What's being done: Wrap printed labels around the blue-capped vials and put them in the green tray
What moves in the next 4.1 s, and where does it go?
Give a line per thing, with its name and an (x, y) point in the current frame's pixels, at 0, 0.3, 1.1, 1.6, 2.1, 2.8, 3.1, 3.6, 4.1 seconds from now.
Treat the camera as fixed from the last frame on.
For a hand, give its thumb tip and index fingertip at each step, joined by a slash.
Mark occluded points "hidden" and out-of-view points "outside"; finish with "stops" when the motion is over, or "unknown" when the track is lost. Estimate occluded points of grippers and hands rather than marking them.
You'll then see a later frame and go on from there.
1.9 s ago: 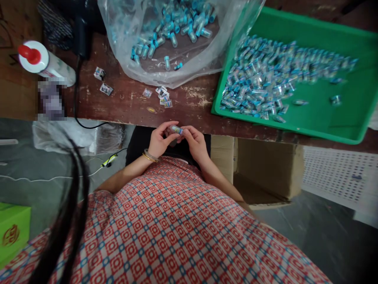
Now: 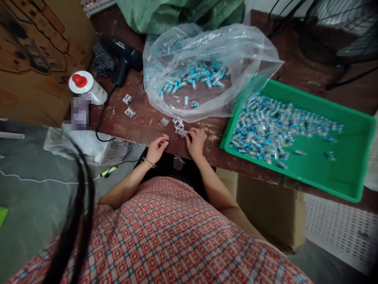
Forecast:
clear vial with blue cap: (186, 102) (186, 102) (186, 102) (186, 105) (180, 116) (182, 134) (180, 142) (180, 145) (184, 146)
small printed label: hidden (181, 130) (172, 134) (169, 127) (167, 131) (179, 138) (179, 144) (180, 146) (183, 147)
left hand: (169, 142)/(170, 140) (184, 138)/(183, 131) (174, 127)/(170, 130) (170, 128)/(165, 130) (168, 133)/(164, 134) (179, 141)/(178, 138) (180, 142)/(180, 144) (182, 145)/(183, 144) (184, 143)/(184, 146)
right hand: (186, 134)/(186, 133) (189, 134)/(190, 131) (190, 125)/(189, 120) (183, 106)/(181, 103) (183, 112)/(185, 114) (185, 134)/(186, 134) (181, 143)/(180, 142) (180, 146)/(179, 146) (186, 147)/(185, 142)

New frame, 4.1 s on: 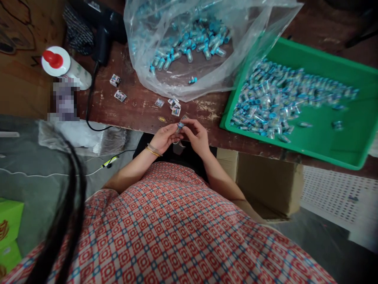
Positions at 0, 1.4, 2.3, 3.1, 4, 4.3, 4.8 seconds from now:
clear vial with blue cap: (189, 55) (189, 55) hidden (181, 113) (181, 115) (177, 126) (179, 116)
small printed label: hidden (174, 109) (159, 113) (168, 119) (172, 123) (172, 126) (172, 127)
left hand: (180, 123)/(180, 127) (169, 113)/(167, 116) (160, 114)/(159, 117) (170, 119)/(167, 122) (172, 124)/(169, 128) (172, 126)/(167, 127) (172, 128)/(169, 130)
right hand: (183, 128)/(182, 123) (176, 105)/(174, 111) (187, 55)/(191, 46) (177, 110)/(175, 111) (180, 110)/(177, 109) (175, 121)/(173, 122) (181, 113)/(176, 113)

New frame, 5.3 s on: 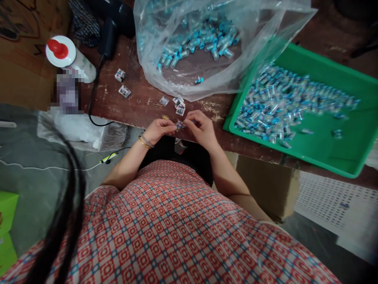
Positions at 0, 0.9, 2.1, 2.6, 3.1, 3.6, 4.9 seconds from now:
small printed label: (164, 101) (164, 101) (164, 101) (162, 102) (165, 135) (171, 124) (160, 114)
left hand: (179, 128)/(174, 129) (180, 129)/(182, 128) (186, 121)/(185, 119) (165, 112)/(163, 113) (160, 116)/(158, 116) (172, 122)/(168, 125) (161, 115)/(157, 119)
right hand: (185, 120)/(184, 123) (184, 125)/(186, 123) (195, 123)/(196, 113) (169, 109)/(166, 102) (167, 135)/(165, 135) (173, 123)/(172, 124) (167, 61)/(172, 58)

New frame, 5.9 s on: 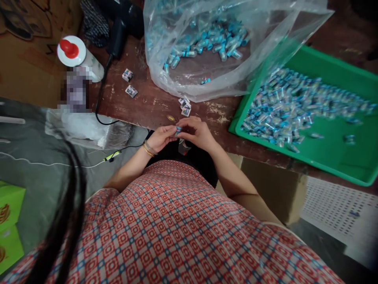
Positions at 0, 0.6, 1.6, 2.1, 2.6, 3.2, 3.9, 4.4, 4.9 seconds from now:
clear vial with blue cap: (178, 130) (237, 107) hidden hidden hidden hidden hidden hidden hidden
small printed label: (177, 132) (236, 108) hidden hidden hidden hidden hidden hidden hidden
small printed label: hidden hidden hidden hidden hidden (191, 116) (190, 112) (188, 110) (180, 112)
left hand: (179, 128)/(181, 131) (179, 121)/(182, 122) (182, 123)/(184, 121) (182, 125)/(184, 122) (182, 126)/(184, 122) (190, 120)/(188, 120) (187, 114)/(188, 111) (190, 111)/(184, 117) (181, 115)/(175, 117)
right hand: (177, 132)/(177, 128) (246, 113)/(245, 108) (195, 118)/(194, 115) (197, 119)/(197, 116) (197, 121)/(193, 120) (194, 120)/(194, 117) (195, 115)/(192, 115) (190, 108)/(189, 102) (226, 48)/(226, 52)

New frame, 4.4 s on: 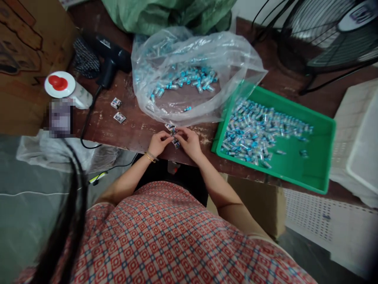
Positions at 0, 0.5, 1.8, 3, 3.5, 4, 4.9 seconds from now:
clear vial with blue cap: (210, 88) hidden (179, 149) hidden hidden hidden hidden
clear vial with blue cap: (200, 88) (200, 88) (200, 88) (200, 88) (197, 88) (184, 141) (188, 143)
small printed label: (174, 136) (167, 139) (179, 153) hidden hidden hidden hidden
left hand: (176, 137)/(171, 141) (168, 142)/(163, 142) (180, 153)/(182, 155) (165, 142)/(166, 140) (166, 137)/(163, 135) (165, 138)/(164, 137) (173, 146)/(167, 146)
right hand: (176, 135)/(175, 129) (202, 86)/(203, 88) (183, 147)/(182, 149) (192, 115)/(188, 115) (192, 87)/(193, 83) (174, 137)/(179, 136) (183, 142)/(183, 139)

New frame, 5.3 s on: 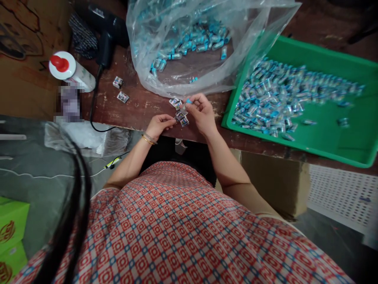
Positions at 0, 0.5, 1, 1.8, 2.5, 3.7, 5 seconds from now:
clear vial with blue cap: (186, 106) (189, 113) (186, 112) (181, 122) (236, 101) hidden hidden
small printed label: (177, 121) (179, 123) (178, 122) (180, 124) (234, 102) hidden hidden
small printed label: hidden hidden hidden hidden (185, 121) (183, 119) (168, 110)
left hand: (179, 121)/(174, 122) (180, 123)/(174, 125) (179, 127)/(173, 126) (181, 124)/(181, 125) (179, 119)/(179, 120) (177, 124)/(175, 122) (171, 115)/(166, 117)
right hand: (185, 100)/(187, 102) (185, 111)/(183, 111) (189, 107)/(188, 107) (179, 121)/(181, 120) (243, 103)/(244, 97) (183, 123)/(182, 124) unknown

